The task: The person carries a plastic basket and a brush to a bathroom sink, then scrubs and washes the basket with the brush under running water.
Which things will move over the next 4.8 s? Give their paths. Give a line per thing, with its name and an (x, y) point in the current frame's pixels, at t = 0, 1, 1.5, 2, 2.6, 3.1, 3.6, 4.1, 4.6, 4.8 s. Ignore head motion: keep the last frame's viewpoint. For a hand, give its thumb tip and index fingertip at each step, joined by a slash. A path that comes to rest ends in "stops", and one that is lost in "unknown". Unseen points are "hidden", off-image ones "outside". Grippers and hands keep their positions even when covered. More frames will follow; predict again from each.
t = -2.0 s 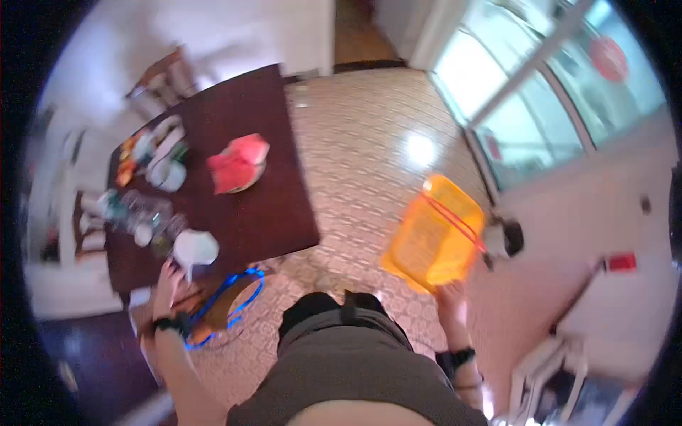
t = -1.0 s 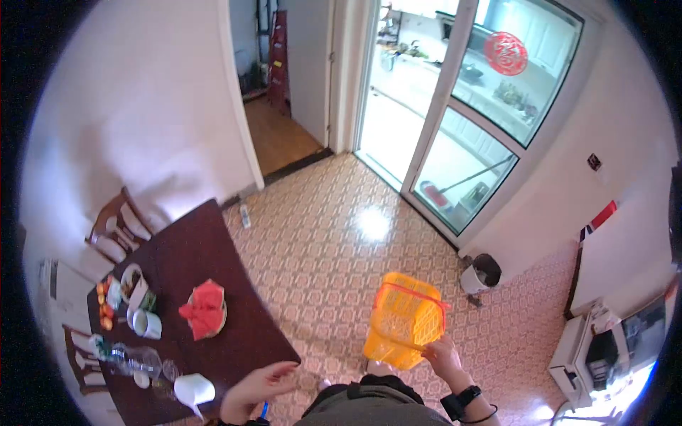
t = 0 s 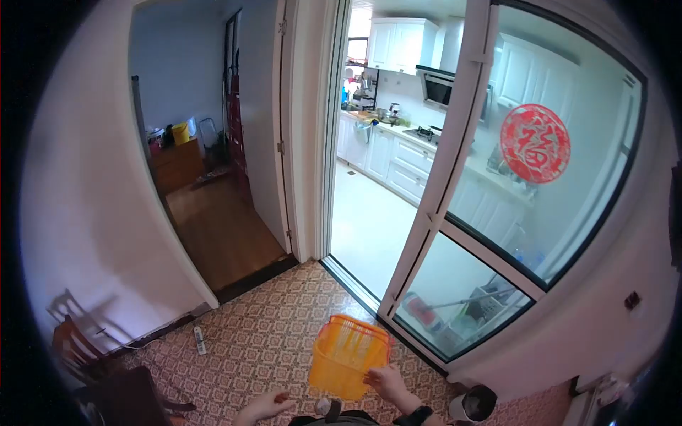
orange plastic basket with red handles: (348, 358) (361, 203) (375, 195) (380, 164) (370, 142) (365, 128) (352, 120) (342, 110) (338, 107) (337, 109)
left hand: (293, 403)/(288, 394) (327, 201)/(323, 204) (360, 188)/(355, 201) (367, 172)/(368, 177) (363, 147)/(362, 148) (359, 133)/(358, 134) (349, 122)/(346, 124) (339, 113)/(337, 114) (332, 107)/(330, 108) (333, 108)/(331, 109)
right hand: (367, 381)/(370, 377) (362, 212)/(366, 211) (369, 202)/(372, 199) (374, 168)/(375, 165) (408, 150)/(408, 150) (393, 134)/(393, 135) (381, 123)/(381, 124) (360, 109)/(360, 109) (359, 102)/(359, 103) (362, 104)/(362, 104)

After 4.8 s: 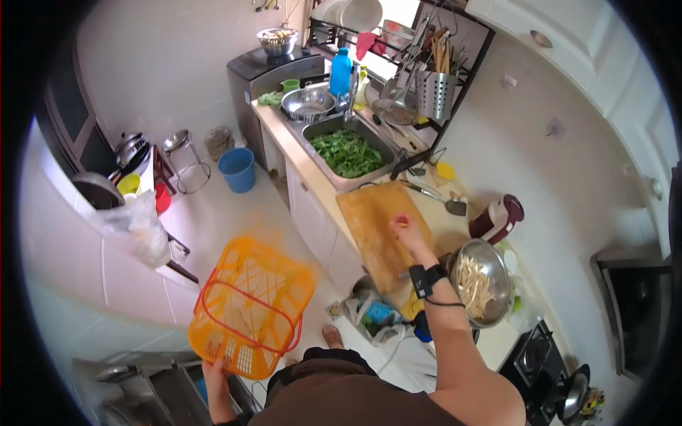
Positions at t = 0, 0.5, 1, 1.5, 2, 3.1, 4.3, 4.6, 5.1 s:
orange plastic basket with red handles: (252, 307) (262, 295) (270, 260) (249, 197) (233, 173) (247, 146) (397, 400) outside outside
white scrub brush with dark bristles: (385, 128) (385, 128) (385, 128) (385, 128) (385, 128) (367, 138) outside outside outside
left hand: (223, 358)/(217, 343) (245, 340)/(240, 335) (243, 298)/(241, 290) (217, 224)/(218, 219) (207, 195)/(208, 194) (217, 131)/(223, 131) (376, 343)/(377, 349) outside outside
right hand: (390, 222)/(393, 215) (421, 185)/(423, 186) (410, 176)/(411, 174) (431, 221)/(435, 221) (328, 128)/(331, 126) (357, 138)/(358, 144) outside outside outside

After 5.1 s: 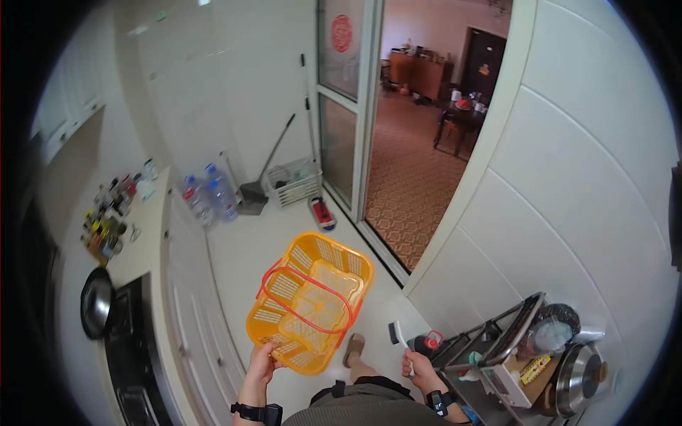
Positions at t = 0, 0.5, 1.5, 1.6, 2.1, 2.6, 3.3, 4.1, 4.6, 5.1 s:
orange plastic basket with red handles: (310, 301) (351, 190) (418, 114) (414, 105) (401, 92) (387, 82) (337, 73) (287, 80) (246, 85) (214, 102)
white scrub brush with dark bristles: (400, 341) (403, 190) (458, 129) (452, 117) (439, 101) (412, 87) (365, 75) (286, 70) (257, 81) (210, 90)
left hand: (275, 343)/(278, 335) (318, 205)/(318, 203) (403, 118)/(403, 120) (403, 109)/(402, 111) (393, 93)/(391, 94) (381, 83)/(379, 84) (338, 75)/(337, 77) (295, 79)/(294, 82) (252, 84)/(251, 86) (221, 99)/(220, 102)
right hand: (407, 348)/(406, 356) (405, 198)/(404, 203) (459, 130)/(456, 132) (454, 119)/(453, 120) (442, 101)/(440, 103) (414, 87)/(413, 89) (368, 74)/(368, 75) (290, 69)/(291, 70) (259, 80)/(261, 81) (212, 88)/(214, 90)

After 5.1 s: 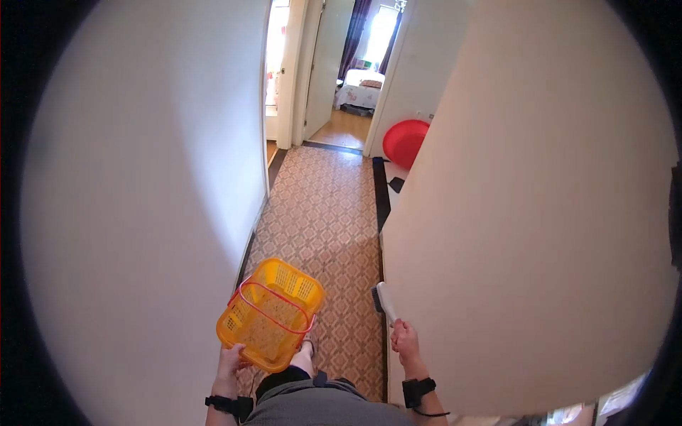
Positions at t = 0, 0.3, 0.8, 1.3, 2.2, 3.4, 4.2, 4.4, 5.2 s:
orange plastic basket with red handles: (271, 314) (294, 222) (345, 146) (348, 123) (435, 124) (520, 159) (521, 168) stops
white scrub brush with dark bristles: (385, 304) (393, 250) (403, 175) (398, 132) (444, 138) (508, 162) (526, 167) (532, 164) (531, 171)
left hand: (243, 342)/(241, 334) (272, 233)/(271, 230) (329, 145)/(326, 146) (339, 119)/(336, 120) (424, 111)/(424, 114) (513, 146)/(512, 149) (511, 155)/(511, 156) (507, 150)/(507, 151) (489, 136)/(483, 138)
right hand: (402, 318)/(395, 325) (403, 255)/(399, 263) (409, 178)/(405, 183) (401, 134)/(399, 137) (442, 137)/(438, 139) (506, 161)/(504, 161) (524, 165)/(523, 166) (529, 163)/(528, 164) (529, 169)/(530, 173)

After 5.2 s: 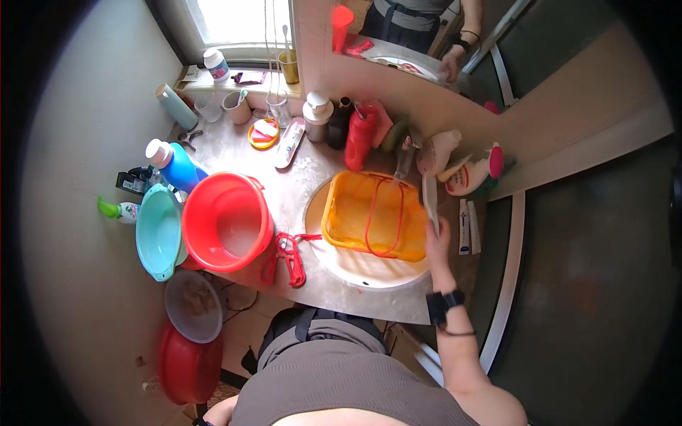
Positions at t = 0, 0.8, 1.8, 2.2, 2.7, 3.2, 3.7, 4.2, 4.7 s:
white scrub brush with dark bristles: (430, 200) (404, 220) (363, 231) (398, 224) (385, 233) (402, 220) (393, 233) (398, 220) (397, 218)
left hand: (263, 397)/(265, 397) (324, 263)/(322, 234) (344, 240)/(344, 237) (340, 238)/(340, 236) (332, 209)/(320, 199) (331, 241)/(325, 229) (327, 240)/(323, 229) (328, 236)/(323, 226) (329, 230)/(325, 222)
right hand: (428, 220)/(434, 213) (409, 228)/(412, 226) (376, 230)/(371, 223) (401, 229)/(407, 234) (395, 241)/(397, 238) (410, 231)/(409, 225) (408, 236)/(404, 230) (404, 229)/(404, 222) (401, 233)/(403, 231)

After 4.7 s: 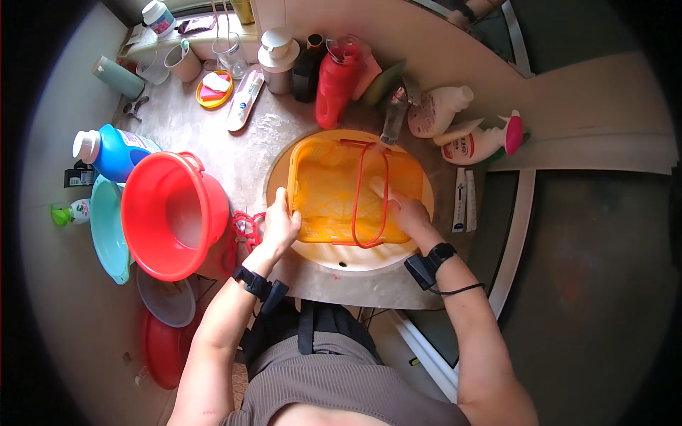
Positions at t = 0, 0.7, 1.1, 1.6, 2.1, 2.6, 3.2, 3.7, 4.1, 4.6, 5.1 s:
orange plastic basket with red handles: (357, 192) (359, 188) (359, 189) (358, 192) (361, 196) (360, 196) (361, 198) (360, 198) (364, 198) stops
white scrub brush with dark bristles: (382, 190) (400, 188) (396, 191) (314, 206) (316, 226) (320, 214) (319, 207) (315, 204) (315, 200) (327, 205) (316, 199)
right hand: (386, 209)/(388, 204) (415, 210)/(413, 193) (428, 222)/(426, 201) (317, 220)/(320, 218) (325, 234)/(329, 235) (337, 206)/(337, 205) (332, 197)/(334, 197) (334, 197)/(333, 198) (326, 193)/(330, 194) (338, 196)/(342, 195) (332, 192)/(334, 191)

